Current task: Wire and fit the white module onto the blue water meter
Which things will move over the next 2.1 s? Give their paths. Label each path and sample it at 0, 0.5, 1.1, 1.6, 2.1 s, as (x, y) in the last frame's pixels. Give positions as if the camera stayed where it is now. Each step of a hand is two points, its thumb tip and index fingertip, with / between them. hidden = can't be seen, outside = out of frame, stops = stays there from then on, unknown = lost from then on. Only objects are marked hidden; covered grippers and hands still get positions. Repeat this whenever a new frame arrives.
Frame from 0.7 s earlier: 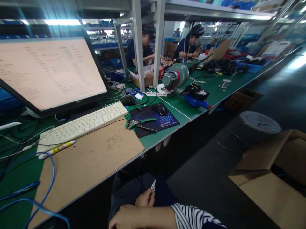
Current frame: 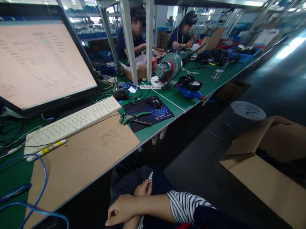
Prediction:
right hand: (105, 228)/(109, 221) (106, 227)/(108, 221) (107, 227)/(108, 223) (108, 226)/(109, 222) outside/(118, 221)

